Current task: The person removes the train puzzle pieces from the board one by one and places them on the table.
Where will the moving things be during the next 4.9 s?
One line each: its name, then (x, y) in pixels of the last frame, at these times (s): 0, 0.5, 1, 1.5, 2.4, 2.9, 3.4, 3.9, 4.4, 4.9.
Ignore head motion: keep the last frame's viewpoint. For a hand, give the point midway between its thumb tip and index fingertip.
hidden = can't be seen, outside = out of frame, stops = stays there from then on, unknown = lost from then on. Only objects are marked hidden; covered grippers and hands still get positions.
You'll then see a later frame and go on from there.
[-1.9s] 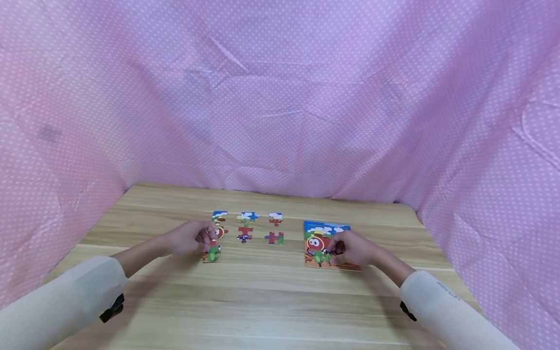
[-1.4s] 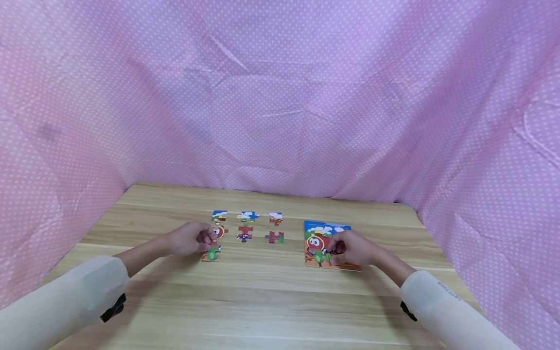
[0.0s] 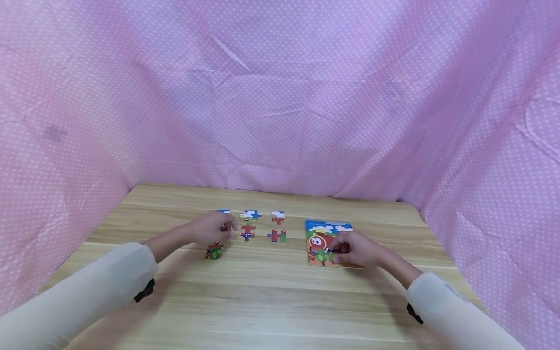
puzzle edge piece with cactus and orange sand: (335, 260) (335, 260) (335, 260) (335, 260) (337, 258) (336, 257) (337, 256) (334, 254) (320, 252) (288, 251)
left hand: (230, 235) (272, 242) (303, 248) (329, 253) (335, 258) (336, 258) (337, 256) (330, 250) (314, 248) (281, 247)
right hand: (330, 258) (333, 256) (340, 261) stops

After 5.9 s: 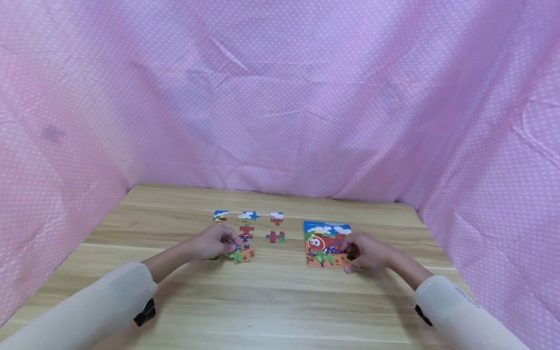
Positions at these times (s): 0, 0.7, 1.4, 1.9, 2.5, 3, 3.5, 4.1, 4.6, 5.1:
left hand: (232, 250) (236, 248) (238, 250) (240, 256) (255, 250) (290, 249) (319, 256) (337, 259) (342, 260) (342, 261)

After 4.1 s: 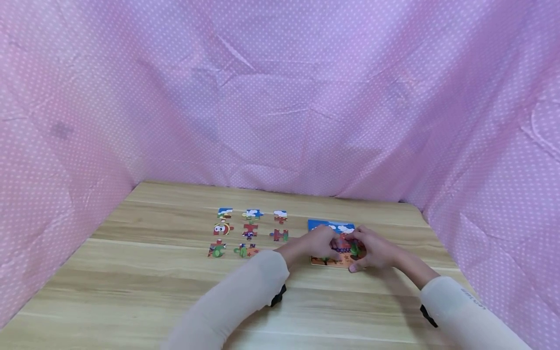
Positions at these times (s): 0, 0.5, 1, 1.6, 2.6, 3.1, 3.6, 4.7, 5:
puzzle corner piece with cactus and brown rock: (355, 255) (355, 255) (354, 254) (353, 254) (343, 252) (326, 254) (294, 249) (278, 257) (280, 255)
left hand: (341, 258) (346, 259) (346, 260) (345, 256) (334, 250) (318, 249) (288, 249) (270, 257) (272, 256)

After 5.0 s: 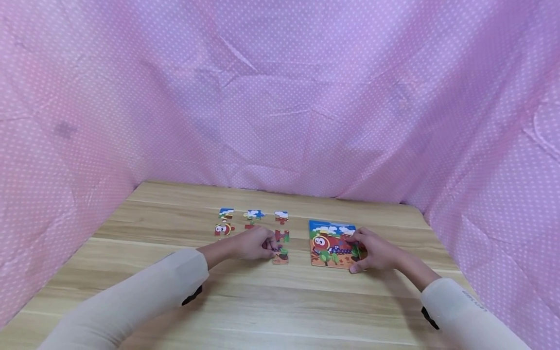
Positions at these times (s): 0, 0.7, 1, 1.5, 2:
left hand: (272, 256) (272, 256) (272, 256) (260, 242) (221, 229)
right hand: (346, 255) (346, 256) (347, 255) (346, 255) (361, 229)

